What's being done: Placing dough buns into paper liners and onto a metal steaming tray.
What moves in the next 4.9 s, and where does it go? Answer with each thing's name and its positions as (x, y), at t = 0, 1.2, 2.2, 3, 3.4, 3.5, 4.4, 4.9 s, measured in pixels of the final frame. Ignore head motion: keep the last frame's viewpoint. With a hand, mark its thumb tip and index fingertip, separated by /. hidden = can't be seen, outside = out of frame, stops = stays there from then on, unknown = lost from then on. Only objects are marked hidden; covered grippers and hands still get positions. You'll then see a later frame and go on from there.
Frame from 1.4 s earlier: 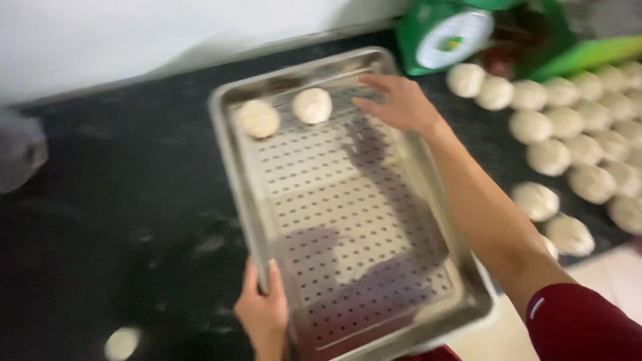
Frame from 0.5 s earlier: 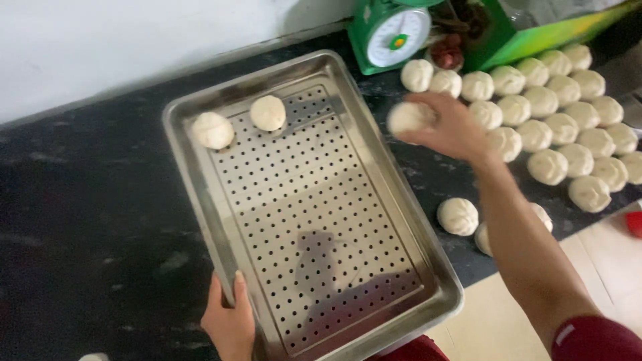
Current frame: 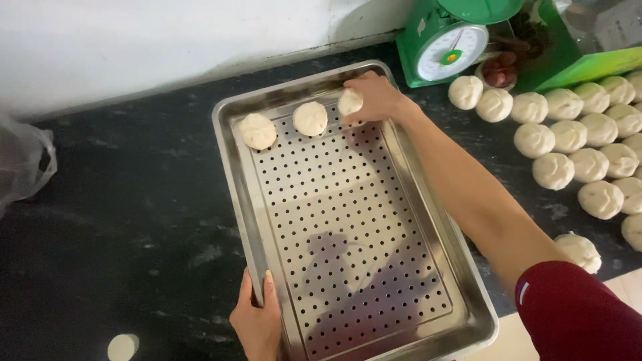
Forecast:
white dough bun: hidden (374, 191) (280, 176) stops
white dough bun: (534, 267) (534, 267) (534, 267) (417, 210) (285, 222) (286, 223) (299, 225) (299, 225)
white dough bun: (579, 253) (579, 253) (579, 253) (579, 253) (579, 253) (579, 253) (579, 245) (359, 174)
left hand: (267, 279)/(248, 268) (274, 269)/(258, 255) (281, 273)/(265, 259) (279, 266)/(265, 250) (278, 266)/(262, 250) (280, 266)/(264, 250) (277, 275)/(267, 262) (281, 275)/(264, 260)
right hand: (347, 125)/(348, 85) (369, 209)/(373, 162) (474, 219)/(488, 188) (408, 228)/(418, 184) (289, 235)/(278, 205) (289, 240)/(277, 205) (556, 249)/(575, 226) (356, 187)/(356, 150)

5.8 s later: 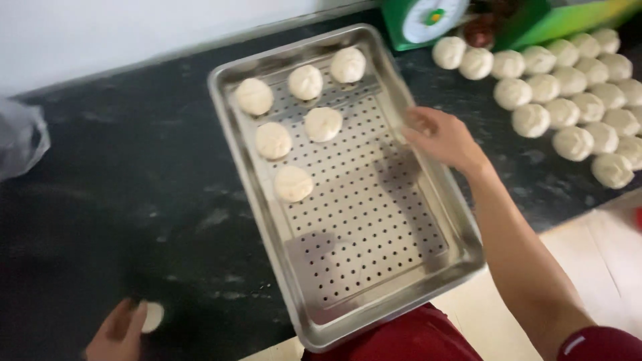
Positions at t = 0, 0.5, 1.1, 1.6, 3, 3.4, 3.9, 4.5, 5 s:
white dough bun: outside outside outside outside (467, 150) (412, 129) (394, 125) stops
white dough bun: (449, 52) (449, 52) (449, 52) (449, 52) (449, 52) (449, 52) (449, 52) (422, 56) (451, 44)
stack of white paper liners: (150, 316) (308, 266) (478, 212) stops
white paper liner: hidden hidden (472, 198) (476, 154) (470, 156) (416, 131) hidden hidden hidden
white paper liner: hidden hidden hidden hidden hidden hidden (479, 182) (461, 159) (460, 157)
right hand: (402, 135)/(408, 110) (531, 131)/(535, 121) outside outside (486, 160)/(465, 136) (429, 140)/(414, 115) (423, 83)/(414, 44) (423, 78)/(406, 44) (453, 63)/(444, 32)

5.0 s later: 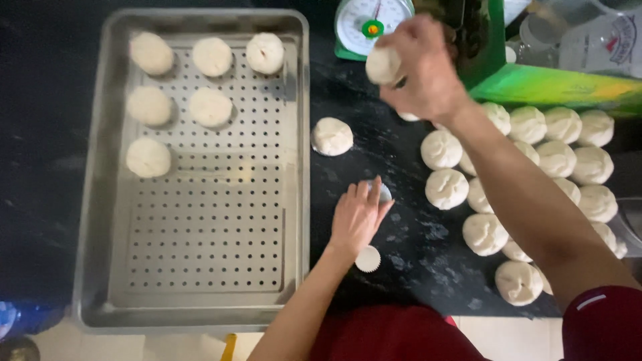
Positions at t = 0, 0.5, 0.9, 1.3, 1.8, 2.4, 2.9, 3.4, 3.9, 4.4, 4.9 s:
white dough bun: (384, 65) (407, 173) (379, 186) (377, 139) (340, 98) stops
white dough bun: (408, 112) (408, 112) (408, 112) (408, 112) (408, 112) (412, 104) (400, 155) (409, 165) (372, 199) (376, 104) (386, 103)
stack of white paper liners: (367, 259) (367, 259) (375, 259) (368, 272) (359, 290) (387, 262) (387, 262) (387, 262) (390, 264) (393, 270) (398, 267)
white paper liner: (379, 193) (381, 193) (364, 193) hidden hidden hidden hidden hidden hidden hidden hidden
white paper liner: hidden hidden hidden hidden hidden (385, 243) (379, 202) (375, 200) hidden hidden hidden
left hand: (393, 205)/(377, 180) (391, 212)/(376, 183) (378, 251)/(367, 236) (380, 263)/(366, 250) (353, 294)/(360, 275) (375, 242)/(368, 248) (378, 210)/(375, 202) (400, 216)/(376, 176) (391, 261)/(375, 247) (384, 267)/(374, 277) (377, 205)/(371, 198)
right hand: (388, 88)/(380, 49) (403, 199)/(395, 150) (381, 209)/(364, 159) (375, 161)/(371, 104) (352, 111)/(358, 61) (412, 122)/(411, 89) (395, 176)/(396, 138) (404, 186)/(401, 150) (375, 223)/(361, 180) (376, 121)/(378, 77) (454, 123)/(477, 96)

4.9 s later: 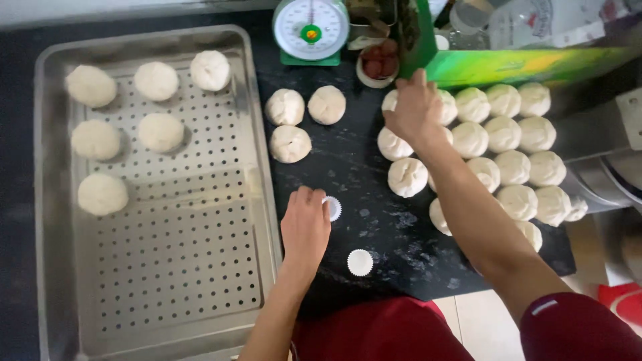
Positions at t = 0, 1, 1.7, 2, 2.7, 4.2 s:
white dough bun: (394, 103) (346, 165) (325, 156) (341, 150) stops
white dough bun: (529, 237) (529, 237) (529, 237) (529, 237) (539, 234) (372, 221)
stack of white paper liners: (360, 263) (360, 263) (355, 266) (377, 269) stops
white paper liner: (330, 209) (326, 185) hidden hidden hidden hidden
white paper liner: hidden hidden hidden (351, 261) (369, 227) (350, 227)
left hand: (326, 206)/(320, 200) (348, 211)/(324, 185) (349, 263)/(342, 267) (343, 265)/(338, 272) (371, 234)/(366, 229) (324, 231)/(321, 213)
right hand: (387, 114)/(402, 86) (345, 180)/(335, 153) (326, 175)/(315, 146) (368, 180)/(375, 146) (541, 233)/(552, 219) (369, 234)/(374, 198)

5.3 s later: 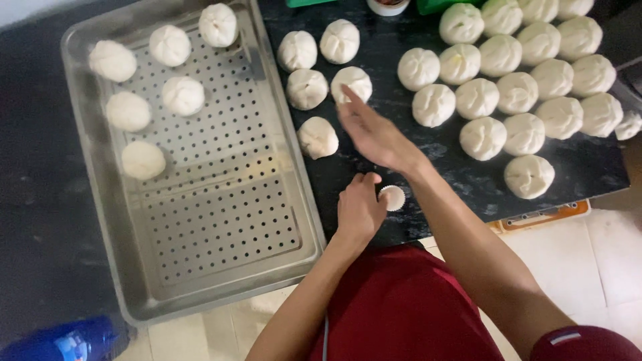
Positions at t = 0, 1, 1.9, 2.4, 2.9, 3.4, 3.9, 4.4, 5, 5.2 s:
white dough bun: (529, 176) (529, 178) (394, 167) (355, 131) (367, 134) stops
white dough bun: (600, 114) (600, 114) (600, 114) (600, 114) (590, 119) (588, 122) (621, 175) (523, 198) (511, 201) (504, 196)
stack of white paper liners: (392, 198) (399, 205) (399, 205) (390, 207) (402, 209) stops
white paper liner: hidden hidden hidden hidden (399, 182) (439, 181) (476, 179) (478, 194) (470, 190) (463, 185)
left hand: (387, 191)/(377, 180) (392, 173)/(386, 161) (376, 191)/(368, 183) (385, 203)/(377, 207) (393, 181)/(388, 183) (427, 176)/(424, 170) (474, 188)/(476, 183) (491, 207)/(480, 182) (489, 216)/(480, 164) (466, 198)/(467, 154)
right hand: (342, 118)/(346, 88) (513, 190)/(549, 165) (392, 182)/(392, 148) (350, 145)/(355, 105) (591, 118)/(612, 114) (586, 119)/(614, 108) (618, 174)/outside (520, 205)/(542, 177) (509, 209)/(526, 178) (503, 205)/(518, 173)

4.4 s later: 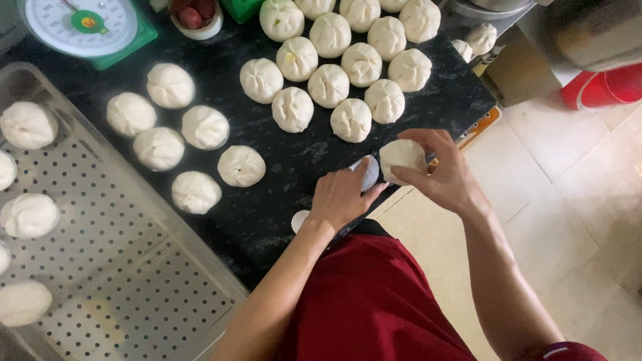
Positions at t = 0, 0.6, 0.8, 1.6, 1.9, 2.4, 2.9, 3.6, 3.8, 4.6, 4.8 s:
white dough bun: (402, 160) (394, 167) (384, 167) (331, 181) (268, 205) (242, 206) stops
white dough bun: (409, 70) (409, 70) (409, 70) (409, 70) (409, 70) (409, 70) (413, 70) (460, 94) (409, 138) (307, 173) (286, 178)
stack of white paper liners: (300, 222) (300, 222) (300, 222) (292, 220) (290, 255) (286, 232) (307, 226) (307, 226) (307, 226) (311, 212) (301, 218)
white paper liner: (366, 171) (356, 172) (348, 170) hidden hidden hidden hidden hidden hidden hidden hidden
white paper liner: hidden hidden hidden hidden hidden hidden (345, 186) (357, 165) (367, 164) hidden hidden
left hand: (380, 180)/(365, 158) (380, 190)/(354, 144) (354, 182)/(339, 140) (292, 219)/(282, 211) (284, 248)/(279, 252) (279, 236)/(277, 240) (334, 188)/(329, 189) (368, 170)/(347, 152) (380, 167)/(348, 143) (306, 210)/(297, 215) (295, 218)/(294, 229)
right hand: (395, 172)/(406, 135) (386, 181)/(391, 144) (376, 181)/(380, 144) (321, 198)/(316, 165) (261, 222)/(247, 189) (248, 212)/(242, 179) (401, 70)/(420, 49) (454, 104)/(468, 69) (407, 152)/(410, 108) (309, 188)/(298, 152) (288, 197)/(274, 161)

